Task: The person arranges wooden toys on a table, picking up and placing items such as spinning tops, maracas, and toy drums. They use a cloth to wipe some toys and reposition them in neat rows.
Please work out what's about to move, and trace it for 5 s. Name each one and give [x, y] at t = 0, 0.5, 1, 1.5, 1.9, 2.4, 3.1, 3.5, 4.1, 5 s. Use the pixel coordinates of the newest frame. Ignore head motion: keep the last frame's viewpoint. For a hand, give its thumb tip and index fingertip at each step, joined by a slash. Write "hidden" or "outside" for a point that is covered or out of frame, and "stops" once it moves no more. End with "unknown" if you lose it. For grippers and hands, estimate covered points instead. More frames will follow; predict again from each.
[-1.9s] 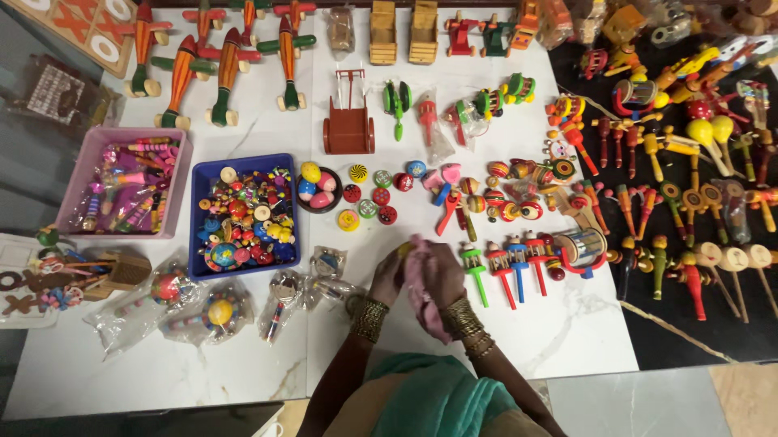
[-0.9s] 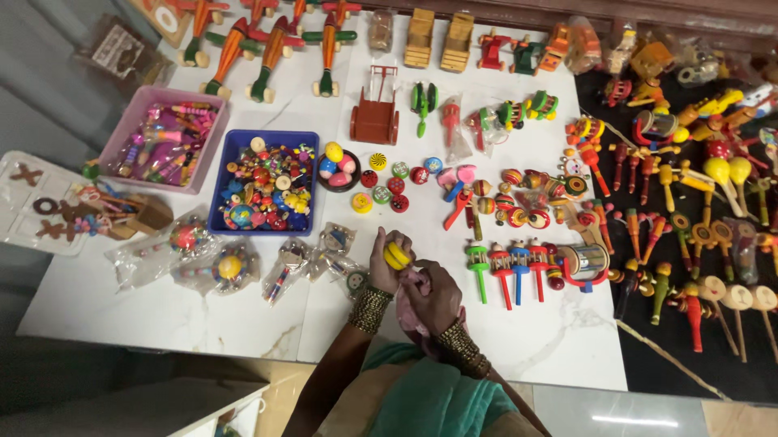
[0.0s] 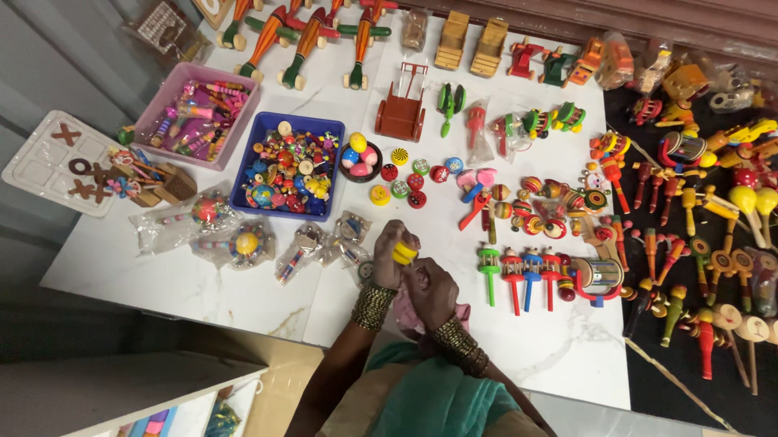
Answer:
pink cloth: [413, 316] [381, 306] [351, 298] [367, 312] [435, 315] [427, 304] [431, 312] [425, 313] [428, 306] [403, 278]
yellow yo-yo with string: [405, 252] [373, 237] [349, 219] [353, 220] [384, 234] [389, 239] [402, 243] [397, 238] [403, 247] [414, 256]
left hand: [397, 231]/[403, 227] [376, 216]/[375, 212] [353, 198]/[354, 196] [356, 196]/[352, 189] [374, 215]/[391, 211] [388, 219]/[387, 208] [391, 219]/[402, 220] [386, 217]/[400, 222] [396, 221]/[408, 232] [402, 229]/[421, 231]
right hand: [405, 271]/[413, 264] [377, 265]/[371, 270] [348, 254]/[344, 259] [357, 269]/[354, 271] [377, 286]/[381, 277] [449, 264]/[445, 250] [412, 265]/[417, 251] [411, 265]/[409, 265] [421, 258]/[419, 259] [402, 262]/[417, 233]

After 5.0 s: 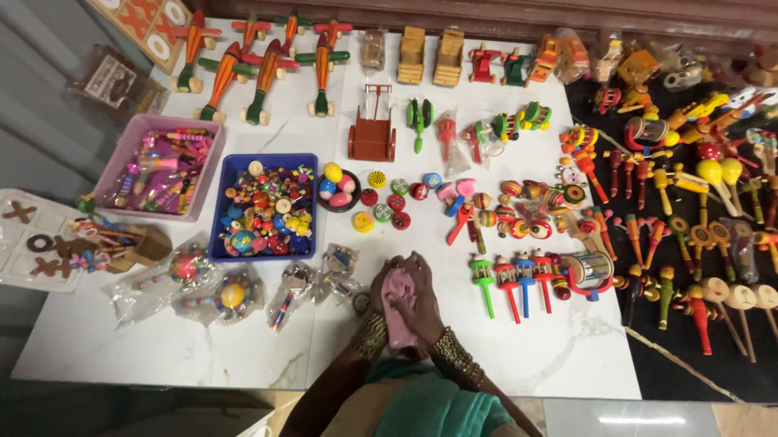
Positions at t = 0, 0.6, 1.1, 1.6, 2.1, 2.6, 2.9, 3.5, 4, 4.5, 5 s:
pink cloth: [399, 306] [425, 312] [430, 309] [432, 300] [432, 300] [432, 300] [432, 300] [432, 300] [432, 300] [432, 290] [438, 294]
yellow yo-yo with string: [406, 281] [413, 285] [409, 246] [434, 221] stops
left hand: [390, 256]/[409, 255] [428, 287]/[430, 272] [417, 233]/[410, 227] [446, 210]/[439, 199] [443, 192]/[438, 169] [451, 176]/[462, 167] [456, 173]/[470, 164] [462, 171]/[470, 159] [404, 215]/[391, 193] [406, 223]/[406, 208] [401, 224]/[404, 210]
right hand: [395, 292]/[406, 261] [440, 266]/[442, 269] [428, 287]/[457, 261] [413, 310]/[425, 280] [414, 310]/[426, 280] [411, 312]/[425, 282] [411, 313]/[423, 285] [411, 313]/[424, 285] [414, 311]/[419, 284] [424, 280]/[429, 258] [444, 174]/[441, 167]

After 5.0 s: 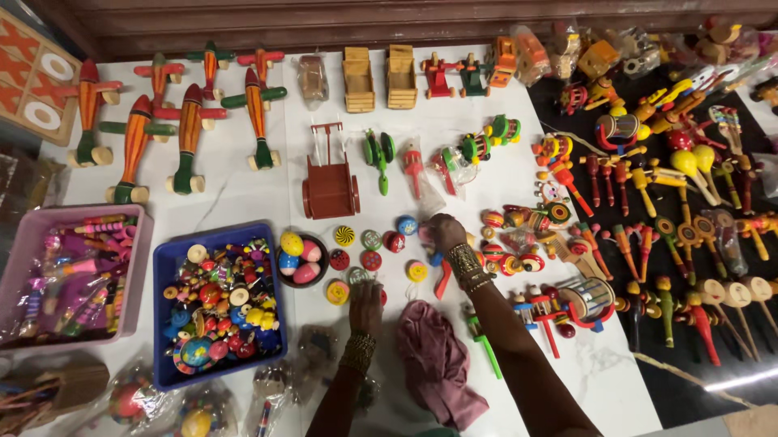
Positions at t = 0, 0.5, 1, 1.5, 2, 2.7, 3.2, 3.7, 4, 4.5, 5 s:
yellow yo-yo with string: [417, 271] [417, 271] [417, 271] [417, 271] [417, 271] [417, 271] [419, 273] [393, 256] [389, 254] hidden hidden
red ladybug yo-yo: [381, 296] [384, 292] [385, 290] [396, 281] [408, 268] [468, 210] [466, 218] [459, 207] [440, 228] [411, 259] [411, 259]
left hand: [381, 290]/[383, 274] [386, 287]/[386, 269] [387, 288]/[387, 267] [413, 281]/[392, 259] [403, 268]/[403, 254] [402, 289]/[402, 274] [422, 284]/[420, 253] [394, 254]/[399, 234] [386, 250]/[389, 229] [408, 258]/[411, 233] [447, 229]/[473, 219]
right hand: [421, 225]/[416, 217] [436, 213]/[438, 211] [439, 218]/[439, 213] [427, 257]/[430, 243] [401, 279]/[403, 251] [459, 209]/[469, 189] [455, 224]/[462, 200] [448, 211]/[454, 195] [400, 250]/[405, 242] [453, 261]/[462, 253] [451, 271]/[468, 267]

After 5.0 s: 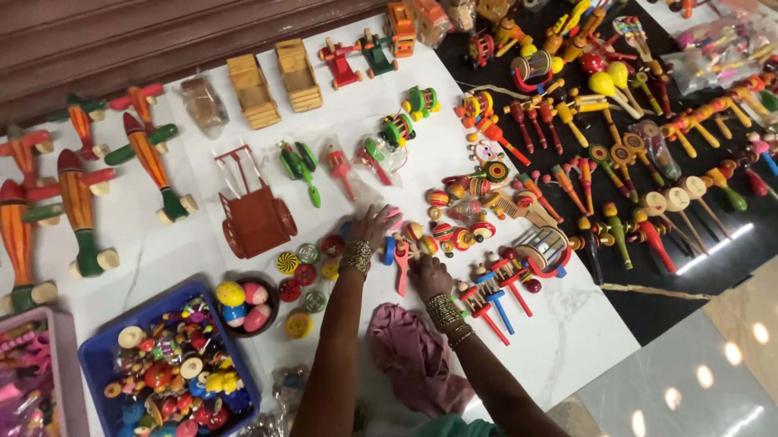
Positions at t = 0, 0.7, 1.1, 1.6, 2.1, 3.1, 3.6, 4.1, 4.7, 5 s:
pink pig-face yo-yo: [371, 229] [371, 233] [371, 234] [370, 230] [357, 217] [361, 213] [361, 214] [367, 213] [378, 214] [382, 209]
pink pig-face yo-yo: [394, 218] [379, 214] [378, 199] [376, 201] [379, 204] [379, 196] [380, 197] [381, 199] [385, 201] [391, 195]
orange-red stick toy: [402, 272] [413, 262] [418, 261] [425, 260] stops
olive-green wooden whistle: hidden [417, 205] [420, 221] hidden hidden hidden hidden hidden [430, 235] [430, 235]
dark red wooden whistle: hidden [405, 215] [411, 224] hidden hidden hidden hidden hidden [416, 229] [416, 229]
left hand: [387, 223]/[410, 204] [366, 234]/[373, 206] [379, 244]/[372, 210] [382, 237]/[366, 212] [365, 199]/[363, 199] [373, 216]/[362, 195] [371, 212]/[362, 193] [372, 203]/[370, 199] [378, 208]/[383, 196] [388, 211]/[383, 191]
right hand: [404, 263]/[420, 253] [411, 236]/[422, 217] [413, 241]/[424, 234] [377, 205]/[359, 182] [371, 216]/[366, 195] [372, 195]/[361, 182] [376, 195]/[364, 186] [372, 195]/[363, 192] [376, 195]/[361, 192] [383, 192]/[368, 184]

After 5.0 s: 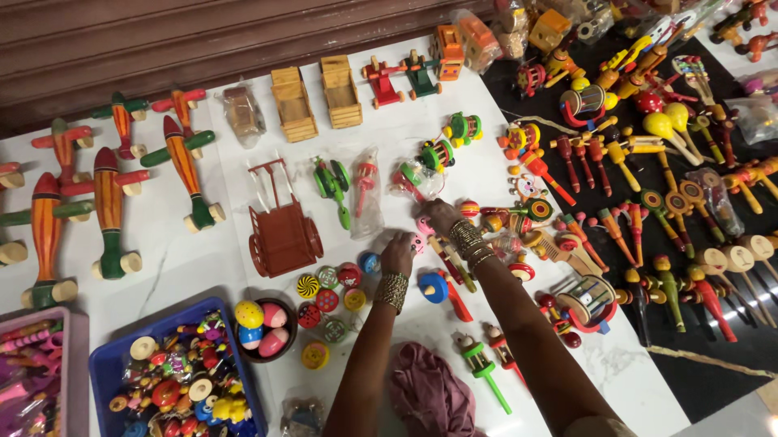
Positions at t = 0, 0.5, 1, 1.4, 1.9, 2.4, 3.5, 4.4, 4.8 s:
red painted yo-yo: [349, 274] [349, 274] [349, 274] [349, 274] [349, 274] [351, 274] hidden [363, 253] [357, 254]
blue painted yo-yo: [370, 262] [370, 262] [369, 264] [368, 265] [387, 244] [385, 242] [389, 243] [399, 251] [401, 254]
left hand: [421, 243]/[418, 221] [420, 237]/[424, 212] [387, 236]/[375, 210] [345, 281]/[340, 266] [341, 281]/[333, 263] [351, 269]/[350, 252] [397, 244]/[390, 222] [375, 253]/[367, 227] [367, 263]/[351, 237]
right hand: [417, 222]/[402, 212] [426, 225]/[407, 214] [435, 223]/[423, 203] [373, 272]/[352, 253] [389, 243]/[379, 238] [381, 263]/[376, 242] [418, 237]/[404, 228] [412, 245]/[393, 232] [391, 259]/[384, 248]

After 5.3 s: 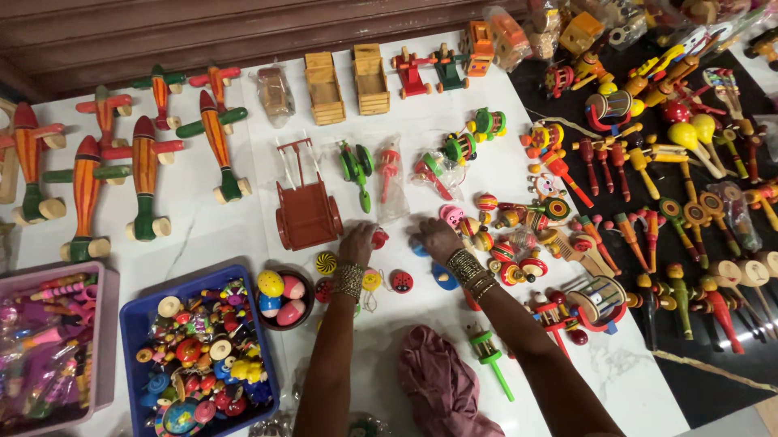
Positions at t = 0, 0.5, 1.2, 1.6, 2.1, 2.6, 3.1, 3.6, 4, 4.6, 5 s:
left hand: [377, 232]/[382, 214] [374, 228]/[375, 224] [422, 241]/[415, 225] [410, 228]/[407, 220] [408, 229]/[404, 225] [410, 232]/[408, 217] [412, 234]/[412, 220] [409, 232]/[408, 221] [429, 246]/[426, 217] [394, 239]/[378, 222] [367, 285]/[346, 264]
right hand: [418, 239]/[405, 232] [419, 237]/[415, 229] [439, 229]/[423, 218] [420, 223]/[420, 215] [423, 216]/[423, 210] [458, 210]/[454, 190] [444, 198]/[445, 192] [442, 211]/[446, 197] [448, 213]/[442, 206] [451, 217]/[442, 208] [452, 222]/[439, 208]

